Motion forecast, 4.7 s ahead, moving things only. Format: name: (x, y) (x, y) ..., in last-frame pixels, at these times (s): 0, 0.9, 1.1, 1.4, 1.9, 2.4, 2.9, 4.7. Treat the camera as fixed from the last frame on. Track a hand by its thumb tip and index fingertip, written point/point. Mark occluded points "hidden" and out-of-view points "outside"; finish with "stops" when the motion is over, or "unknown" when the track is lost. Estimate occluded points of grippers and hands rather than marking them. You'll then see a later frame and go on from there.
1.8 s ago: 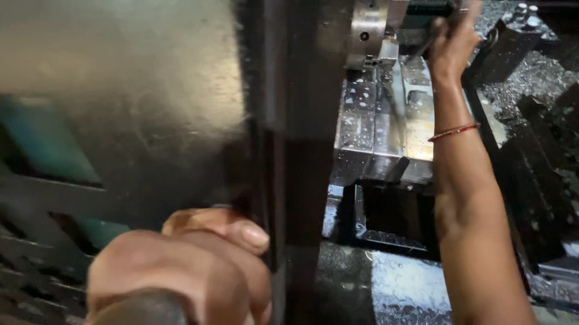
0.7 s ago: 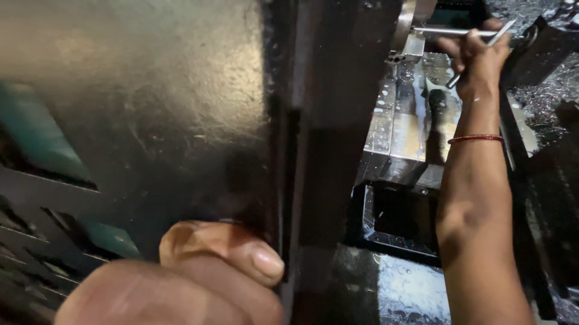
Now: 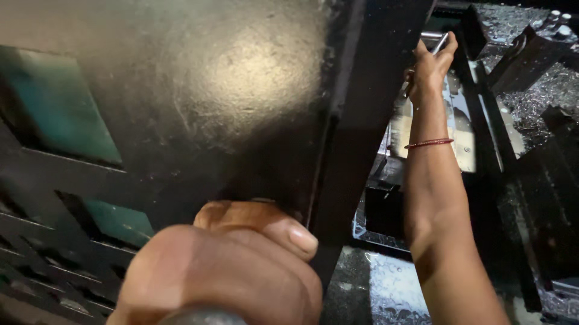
black sliding machine door with windows: (163, 153) (162, 156) (156, 162) (135, 148) (112, 246) (240, 290) outside outside
machined steel rod: (428, 61) (441, 57) (438, 53) (468, 117) (544, 282) outside hidden outside
left hand: (256, 285)/(261, 218) (279, 284)/(267, 202) (280, 282)/(264, 196) outside/(219, 206) outside/(188, 230) outside outside outside
right hand: (416, 40)/(452, 32) (427, 32)/(434, 31) (425, 27)/(433, 26) (413, 71)/(439, 43) (393, 289)/(374, 269) outside unknown

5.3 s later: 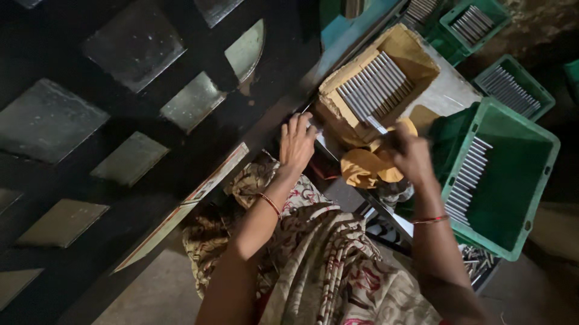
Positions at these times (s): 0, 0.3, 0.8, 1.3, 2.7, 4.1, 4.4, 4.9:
machined steel rod: (387, 135) (352, 148) (312, 160) (309, 165) (310, 173) (290, 195) (289, 207) (284, 200)
small black metal gauge: hidden (306, 128) (294, 146) (292, 150) (295, 155) (276, 167) (277, 175) (271, 175)
left hand: (315, 135)/(311, 129) (296, 121)/(302, 130) (278, 133)/(282, 145) (281, 136)/(287, 147) (281, 143)/(299, 139) (265, 151)/(278, 154) (267, 155)/(280, 159) (259, 156)/(274, 163)
right hand: (384, 145)/(389, 127) (347, 153)/(350, 136) (317, 155)/(314, 141) (321, 161)/(310, 145) (318, 162)/(309, 156) (305, 173)/(295, 161) (309, 177)/(293, 170) (302, 176)/(287, 166)

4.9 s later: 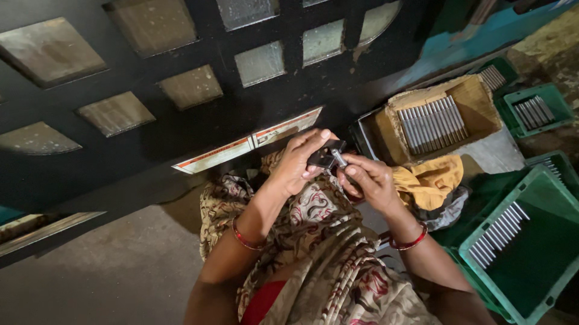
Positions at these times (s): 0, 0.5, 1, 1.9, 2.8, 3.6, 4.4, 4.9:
machined steel rod: (346, 168) (341, 159) (370, 191) (409, 128) stops
small black metal gauge: (327, 154) (325, 150) (347, 175) (345, 158) hidden hidden hidden hidden
bunch of yellow and grey rags: (432, 187) (432, 187) (432, 187) (432, 187) (413, 182) (428, 178) (402, 168) (398, 171)
left hand: (325, 132)/(333, 145) (320, 132)/(329, 141) (345, 155)/(352, 166) (347, 154)/(344, 145) (403, 183)/(392, 160) (406, 193)/(452, 183) (390, 202)/(427, 178) (425, 194)/(434, 184)
right hand: (351, 168)/(339, 156) (341, 164)/(338, 149) (372, 191)/(357, 181) (400, 122)/(407, 122) (426, 192)/(414, 173) (388, 150)/(390, 141) (375, 163)/(371, 138) (365, 160)/(365, 139)

